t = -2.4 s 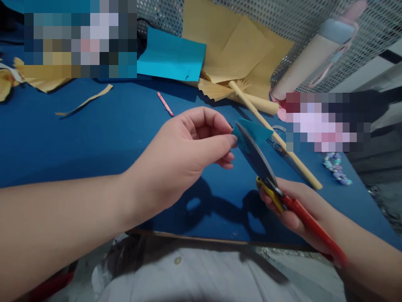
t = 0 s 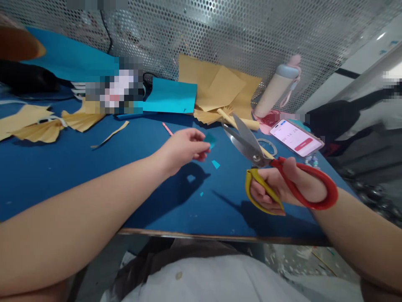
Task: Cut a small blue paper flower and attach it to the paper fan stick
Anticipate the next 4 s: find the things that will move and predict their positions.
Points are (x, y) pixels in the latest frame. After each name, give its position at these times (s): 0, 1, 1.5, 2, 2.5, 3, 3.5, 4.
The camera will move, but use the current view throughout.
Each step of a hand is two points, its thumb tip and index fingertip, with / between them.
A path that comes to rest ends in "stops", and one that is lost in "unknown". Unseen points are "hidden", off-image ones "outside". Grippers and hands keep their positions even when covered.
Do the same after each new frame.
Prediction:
scissors with red and yellow handles: (261, 161) (254, 179) (253, 178) (258, 164) (255, 169) (251, 171) (250, 176) (248, 177)
small blue paper piece: (209, 142) (211, 166) (211, 166) (211, 166) (213, 164) (227, 150) (233, 155) (236, 156)
left hand: (214, 145)/(206, 144) (214, 162)/(220, 164) (212, 153)/(213, 157) (199, 149)/(200, 149) (209, 170)/(204, 168) (223, 155)/(216, 154) (231, 162)/(228, 158) (233, 169)/(232, 166)
right hand: (289, 155)/(268, 194) (270, 170)/(271, 204) (269, 171)/(270, 202) (275, 158)/(267, 193) (245, 181)/(260, 178) (242, 184)/(253, 174) (242, 189)/(255, 181) (241, 192)/(251, 180)

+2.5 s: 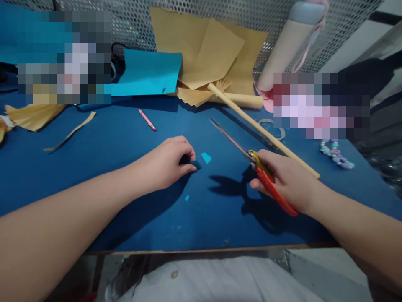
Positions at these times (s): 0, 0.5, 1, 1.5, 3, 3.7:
scissors with red and yellow handles: (255, 163) (250, 166) (248, 173) (245, 174) (246, 174) (252, 185)
small blue paper piece: (193, 164) (194, 152) (198, 167) (206, 166) (206, 165) (185, 166)
left hand: (197, 167)/(190, 164) (207, 150)/(197, 149) (216, 162)/(211, 156) (219, 171)/(217, 168) (222, 177)/(220, 167) (222, 168)/(217, 170)
right hand: (242, 181)/(262, 174) (237, 184)/(252, 169) (236, 192)/(254, 178) (235, 196)/(249, 179) (236, 201)/(251, 180) (254, 215)/(252, 198)

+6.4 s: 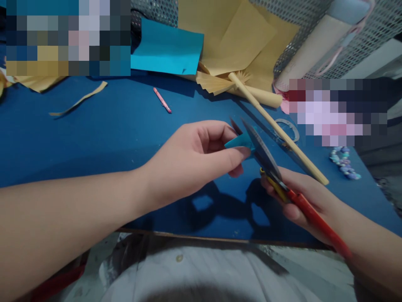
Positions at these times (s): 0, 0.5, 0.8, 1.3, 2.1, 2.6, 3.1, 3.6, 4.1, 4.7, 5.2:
small blue paper piece: (241, 143) (242, 142) (246, 137) (247, 134) (250, 133) (252, 133) (257, 135) (257, 136) (247, 142) stops
left hand: (255, 150)/(243, 158) (251, 150)/(244, 157) (253, 144)/(240, 150) (255, 146)/(245, 156) (255, 149)/(239, 159) (253, 145)/(238, 155) (256, 137)/(238, 152) (251, 141)/(236, 150) (247, 139)/(238, 146) (249, 147)/(232, 157) (251, 147)/(233, 158)
right hand: (283, 211)/(275, 197) (284, 213)/(275, 199) (286, 212)/(277, 200) (283, 212)/(276, 201) (289, 213)/(278, 203) (289, 215)/(279, 203) (289, 216)/(280, 203) (286, 212)/(277, 200) (287, 213)/(277, 201) (290, 216)/(276, 203) (290, 218)/(277, 203)

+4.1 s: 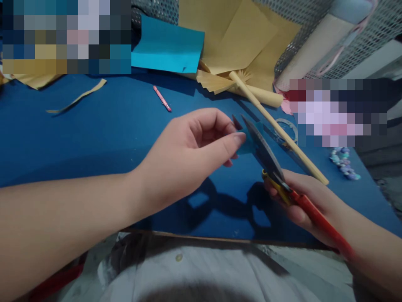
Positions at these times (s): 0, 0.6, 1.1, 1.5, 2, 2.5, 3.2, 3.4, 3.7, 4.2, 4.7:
scissors with red and yellow handles: (285, 185) (283, 186) (284, 186) (283, 185) (284, 185) (289, 172) (281, 180) (280, 182) stops
small blue paper piece: (249, 142) (248, 144) (250, 144) (250, 144) (250, 144) (237, 144) (239, 132) (241, 137) (243, 143) (245, 148) (247, 150)
left hand: (249, 138)/(239, 145) (251, 146)/(233, 157) (253, 147)/(234, 158) (253, 148)/(235, 157) (253, 148)/(234, 157) (248, 149)/(230, 148) (251, 140)/(233, 132) (252, 142)/(234, 139) (255, 151)/(238, 145) (257, 158)/(244, 149) (255, 161)/(244, 154)
right hand: (288, 214)/(278, 201) (291, 217)/(276, 203) (291, 218)/(277, 204) (294, 220)/(277, 204) (294, 220)/(278, 203) (295, 202)/(281, 193) unknown

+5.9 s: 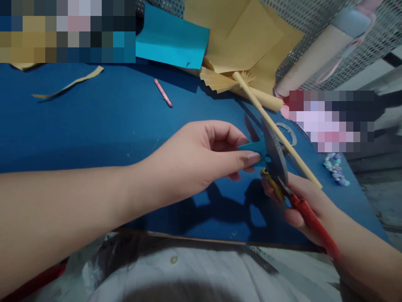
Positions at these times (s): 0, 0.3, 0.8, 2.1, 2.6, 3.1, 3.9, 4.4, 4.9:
scissors with red and yellow handles: (284, 187) (284, 186) (284, 185) (289, 180) (274, 162) (272, 166) (268, 168) (268, 171) (284, 166)
small blue paper piece: (256, 152) (253, 147) (253, 139) (240, 137) (234, 128) (242, 127) (249, 135) (250, 143) (241, 134)
left hand: (268, 162)/(248, 154) (266, 155)/(246, 150) (264, 156)/(246, 153) (249, 146)/(228, 141) (244, 132)/(225, 126) (241, 129)/(234, 123) (248, 138)/(235, 133) (254, 144)/(240, 139) (245, 135)/(232, 128)
right hand: (289, 223)/(276, 200) (291, 222)/(275, 199) (293, 222)/(275, 201) (288, 210)/(276, 190) (262, 184)/(272, 180) (259, 184)/(273, 179) (255, 191)/(273, 182) (255, 196)/(277, 191) (271, 187)/(276, 177)

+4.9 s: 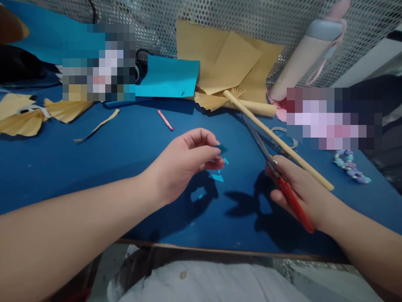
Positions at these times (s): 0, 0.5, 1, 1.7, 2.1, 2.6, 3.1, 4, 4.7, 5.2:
scissors with red and yellow handles: (275, 170) (268, 170) (266, 171) (263, 175) (263, 176) (264, 176) (264, 176) (271, 172) (271, 173) (265, 178)
small blue paper piece: (223, 149) (224, 152) (219, 149) (228, 154) (234, 159) (234, 160) (231, 162) (230, 158) (228, 155) (230, 163)
left hand: (226, 150)/(215, 146) (228, 151)/(222, 149) (227, 151)/(219, 147) (234, 155)/(228, 153) (234, 165)/(230, 162) (234, 164)/(229, 162) (241, 163)/(234, 163) (236, 158)/(229, 160) (234, 156)/(224, 154) (234, 167)/(231, 161)
right hand: (263, 192)/(272, 182) (256, 190)/(271, 182) (256, 192)/(271, 185) (253, 195)/(269, 184) (250, 200)/(264, 178) (251, 195)/(267, 181) (251, 198)/(267, 184) (256, 190)/(278, 191) (256, 195)/(276, 183) (250, 207)/(274, 187)

